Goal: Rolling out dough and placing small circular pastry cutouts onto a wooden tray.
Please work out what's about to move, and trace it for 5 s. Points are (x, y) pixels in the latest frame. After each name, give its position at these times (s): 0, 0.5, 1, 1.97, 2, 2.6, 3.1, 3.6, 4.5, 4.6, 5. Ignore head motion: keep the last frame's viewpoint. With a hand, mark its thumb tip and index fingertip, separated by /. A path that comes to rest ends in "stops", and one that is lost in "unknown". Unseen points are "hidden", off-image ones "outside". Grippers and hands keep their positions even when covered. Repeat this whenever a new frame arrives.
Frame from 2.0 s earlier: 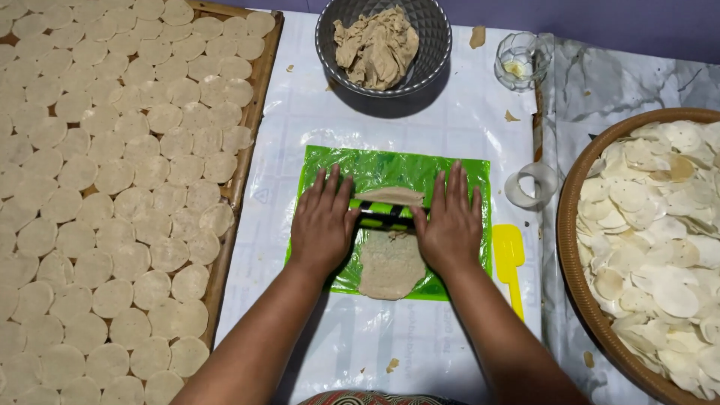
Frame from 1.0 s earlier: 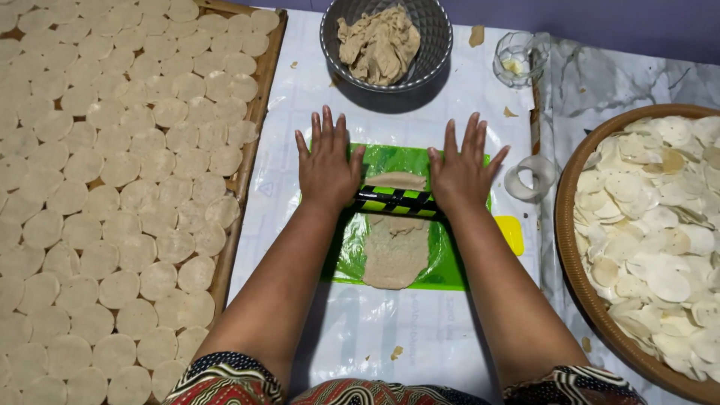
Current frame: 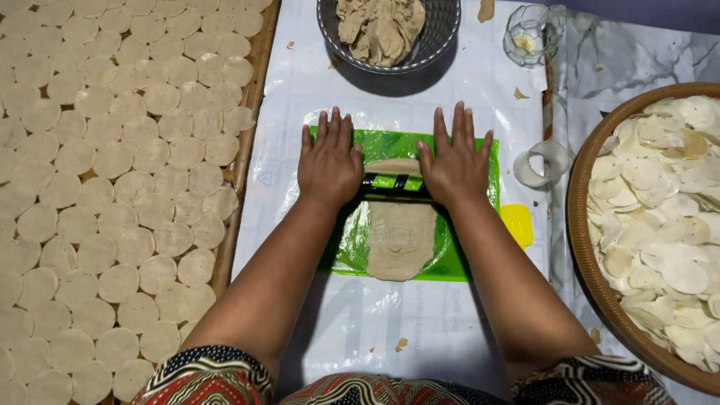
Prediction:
green and black striped rolling pin: (395, 186) (396, 209) (383, 251) (394, 166) (395, 161) (392, 143) (393, 134) (386, 161) (396, 115) (400, 105) (382, 162)
flat sheet of dough: (401, 222) (400, 213) (395, 218) (395, 215) (395, 214) (394, 210) (395, 208) (390, 201) (397, 205) (396, 203) (390, 199)
left hand: (360, 145)/(349, 118) (361, 183)/(350, 166) (353, 241)/(342, 207) (362, 128)/(352, 102) (362, 120)/(351, 94) (361, 112)/(351, 96) (362, 153)/(359, 116) (357, 158)/(350, 134) (363, 123)/(355, 100) (364, 118)/(357, 87) (354, 156)/(342, 126)
right hand: (419, 139)/(439, 110) (430, 188)/(447, 170) (413, 240)/(430, 202) (418, 132)/(434, 110) (418, 122)/(433, 102) (418, 122)/(438, 112) (428, 157)/(431, 126) (407, 170)/(431, 142) (430, 135)/(434, 109) (435, 130)/(440, 99) (402, 168)/(429, 145)

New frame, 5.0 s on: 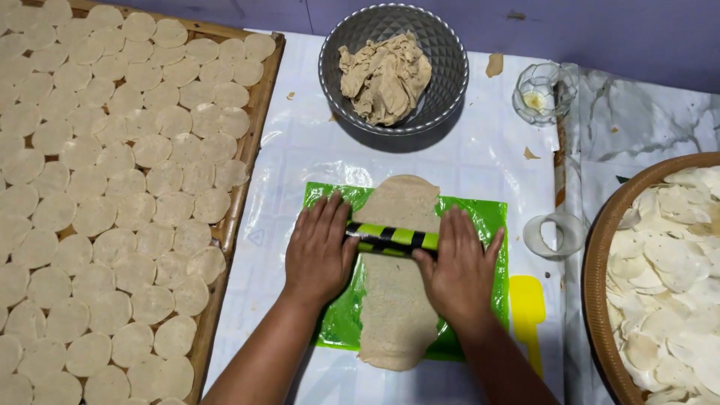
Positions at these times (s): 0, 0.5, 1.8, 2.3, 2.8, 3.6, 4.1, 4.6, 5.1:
green and black striped rolling pin: (391, 240) (392, 222) (419, 294) (416, 342) (420, 386) (269, 288) (265, 295) (270, 293) (271, 285)
yellow plastic spatula: (528, 320) (528, 320) (528, 320) (528, 320) (528, 320) (473, 337) (423, 362) (498, 310) (419, 183)
flat sheet of dough: (399, 273) (402, 271) (422, 275) (425, 280) (408, 309) stops
left hand: (361, 235)/(349, 201) (358, 194)/(344, 164) (400, 237)/(384, 201) (381, 330)/(384, 290) (371, 397)/(374, 368) (280, 341)/(251, 312) (283, 357)/(268, 330) (286, 357)/(274, 331) (289, 356)/(273, 328)
right hand: (414, 247)/(444, 216) (417, 216)/(452, 187) (453, 239)/(464, 210) (444, 324)/(460, 282) (508, 379)/(498, 337) (501, 393)/(489, 371) (434, 391)/(432, 388) (519, 338)/(513, 337) (422, 203)/(428, 196)

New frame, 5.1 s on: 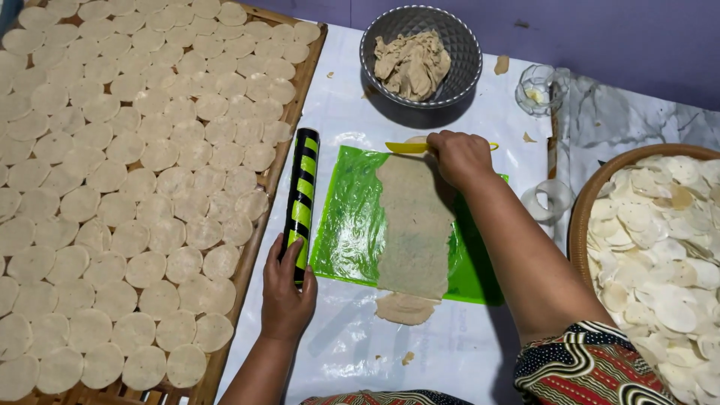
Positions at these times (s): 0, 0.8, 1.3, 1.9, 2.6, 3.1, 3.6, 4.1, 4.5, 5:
green and black striped rolling pin: (300, 206) (302, 207) (300, 209) (298, 207) (296, 208) (301, 208) (310, 196) (364, 248) (377, 214) (370, 234)
yellow plastic spatula: (428, 147) (458, 147) (443, 117) (389, 193) (401, 319) (418, 217) (492, 278) stops
flat sheet of dough: (415, 227) (415, 227) (415, 227) (415, 227) (415, 227) (415, 227) (415, 227) (412, 222) (399, 235) (403, 218)
half-moon dough scrap: hidden (417, 149) (427, 138) (380, 232) (381, 223) (381, 223) (381, 223) hidden hidden hidden
rounded dough scrap: (405, 308) (405, 308) (405, 308) (405, 308) (392, 308) (382, 247) (378, 250) hidden hidden hidden
left hand: (308, 272)/(300, 241) (309, 273)/(301, 242) (306, 271)/(300, 242) (305, 272)/(300, 242) (306, 273)/(301, 243) (310, 272)/(304, 243) (312, 235)/(287, 206) (340, 256)/(355, 230) (355, 179)/(354, 154) (350, 224)/(350, 194)
right hand: (431, 157)/(436, 152) (465, 159)/(462, 141) (450, 139)/(452, 126) (391, 207)/(384, 188) (414, 324)/(405, 314) (409, 240)/(410, 232) (499, 288)/(510, 316) (395, 249)/(411, 228) (403, 184)/(414, 169) (395, 224)/(415, 199)

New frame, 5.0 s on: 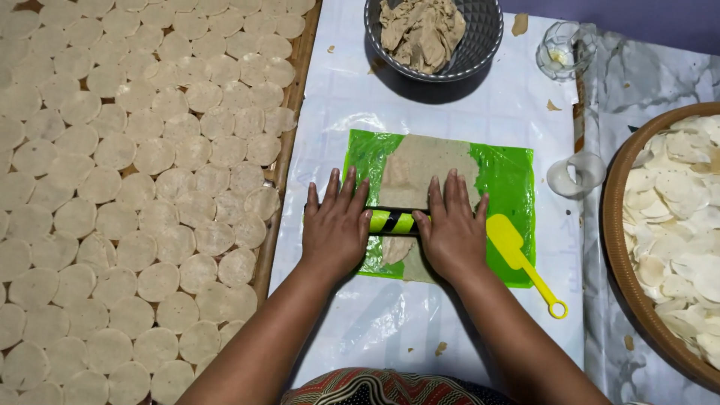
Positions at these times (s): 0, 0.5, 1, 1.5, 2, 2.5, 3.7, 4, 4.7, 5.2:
green and black striped rolling pin: (389, 222) (391, 243) (395, 232) (399, 162) (393, 138) (402, 118) (399, 181) (412, 184) (406, 206) (410, 230)
flat sheet of dough: (423, 202) (425, 205) (427, 215) (420, 207) (404, 198) (419, 200) (416, 203) (423, 208) (420, 212) (422, 203)
left hand: (370, 214)/(365, 181) (365, 220)/(349, 184) (346, 242)/(353, 208) (377, 116)/(360, 94) (362, 118)/(346, 94) (370, 59)/(347, 47) (364, 187)/(356, 156) (385, 114)/(372, 78) (383, 169)/(369, 139) (380, 166)/(365, 132)
right hand: (415, 209)/(433, 180) (417, 223)/(429, 189) (436, 250)/(440, 220) (426, 126)/(439, 110) (403, 137)/(432, 113) (430, 140)/(436, 109) (419, 215)/(442, 178) (444, 133)/(458, 117) (428, 174)/(449, 145) (446, 180)/(462, 154)

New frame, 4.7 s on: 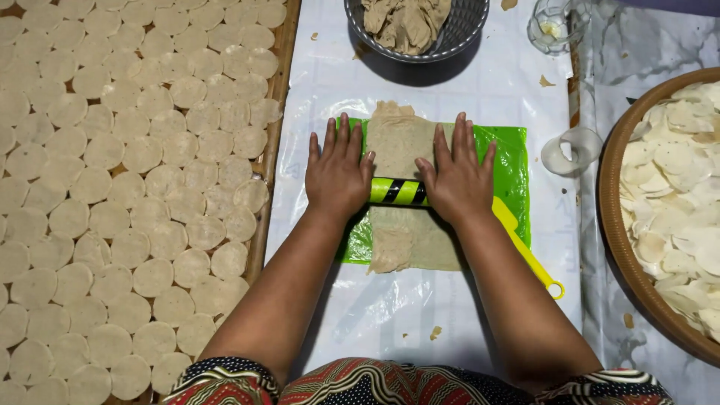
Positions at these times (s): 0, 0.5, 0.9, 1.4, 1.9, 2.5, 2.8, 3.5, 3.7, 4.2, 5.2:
green and black striped rolling pin: (398, 191) (402, 213) (392, 248) (387, 255) (301, 189) (294, 195) (295, 194) (301, 187) (334, 185) (396, 135) (385, 91)
yellow plastic spatula: (515, 236) (515, 236) (515, 236) (509, 232) (444, 264) (446, 265) (455, 181) (484, 110) (505, 136) (509, 134) (513, 139)
flat sheet of dough: (414, 197) (415, 187) (421, 184) (415, 192) (415, 192) (415, 192) (415, 192) (415, 192) (415, 192) (414, 186) (414, 183)
left hand: (373, 155)/(359, 126) (369, 152)/(353, 119) (363, 249)/(354, 209) (338, 293)/(332, 263) (307, 250)/(286, 226) (314, 257)/(307, 231) (315, 254)/(308, 227) (315, 247)/(274, 216) (313, 242)/(295, 207) (367, 133)/(365, 106) (357, 128)/(338, 100)
right hand: (418, 157)/(439, 128) (436, 163)/(453, 137) (418, 254)/(444, 213) (515, 263)/(522, 230) (452, 282)/(447, 274) (457, 271)/(448, 272) (467, 195)/(462, 193) (490, 122)/(486, 115) (479, 155)/(492, 112) (411, 150)/(425, 115) (522, 164)/(524, 142)

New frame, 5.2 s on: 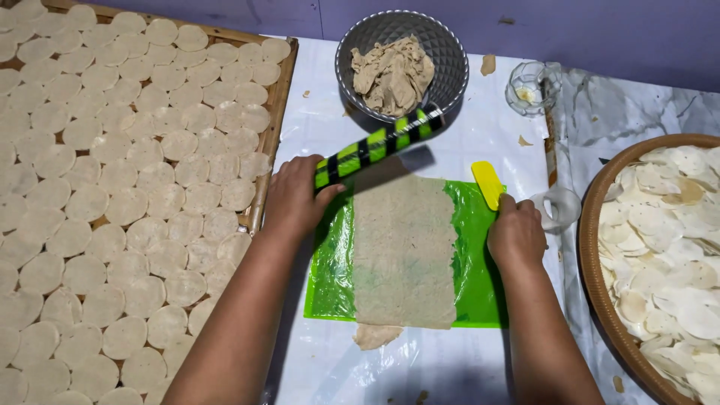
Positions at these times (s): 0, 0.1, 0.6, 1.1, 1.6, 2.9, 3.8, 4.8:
green and black striped rolling pin: (369, 151) (335, 145) (280, 185) (282, 182) (277, 200) (277, 200) (275, 192) (360, 272)
yellow plastic spatula: (495, 200) (493, 192) (387, 164) (453, 169) (481, 214) (479, 226) stops
small ragged dough scrap: hidden hidden (374, 156) (374, 156) (388, 166) (345, 260) (341, 246) hidden
small ragged dough scrap: (377, 335) (377, 335) (377, 335) (377, 335) (377, 335) (365, 334) (352, 261) hidden
left hand: (341, 190)/(322, 162) (321, 197)/(296, 173) (291, 230)/(298, 208) (296, 225)/(292, 207) (371, 166)/(373, 151) (341, 281)/(339, 268) (290, 241)/(258, 215) (332, 265)/(327, 233)
right hand: (505, 223)/(505, 200) (504, 214)/(506, 194) (394, 166)/(394, 166) (463, 172)/(460, 174) (486, 235)/(501, 207) (362, 358)/(369, 353) (370, 256)/(362, 244) (378, 273)/(398, 237)

